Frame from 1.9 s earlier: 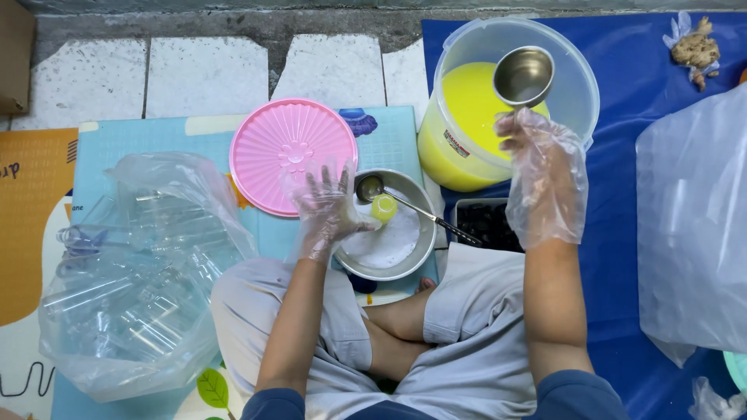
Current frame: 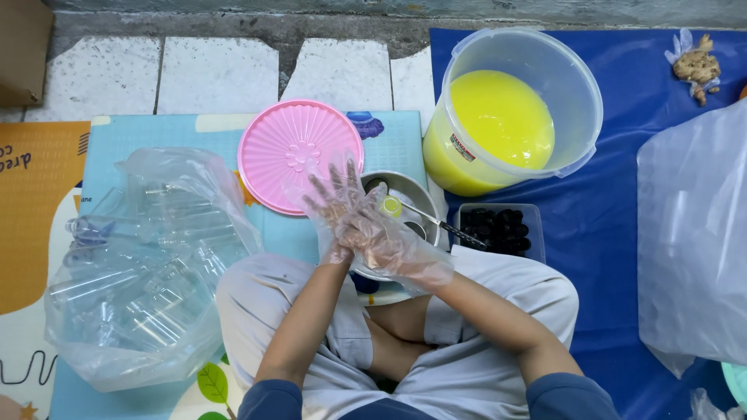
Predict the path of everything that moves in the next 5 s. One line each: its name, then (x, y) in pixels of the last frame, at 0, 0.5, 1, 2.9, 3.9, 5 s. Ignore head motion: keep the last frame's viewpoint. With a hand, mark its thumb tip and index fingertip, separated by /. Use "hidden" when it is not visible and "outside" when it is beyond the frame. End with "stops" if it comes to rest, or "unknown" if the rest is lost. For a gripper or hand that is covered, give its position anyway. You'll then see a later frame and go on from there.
left hand: (377, 186)/(350, 157) (342, 156)/(336, 139) (344, 189)/(336, 161) (407, 215)/(409, 197) (404, 196)/(393, 181) (394, 218)/(385, 183)
right hand: (367, 222)/(370, 208) (367, 247)/(365, 214) (352, 257)/(346, 253) (485, 184)/(494, 199) (472, 213)/(471, 206) (442, 194)/(443, 192)

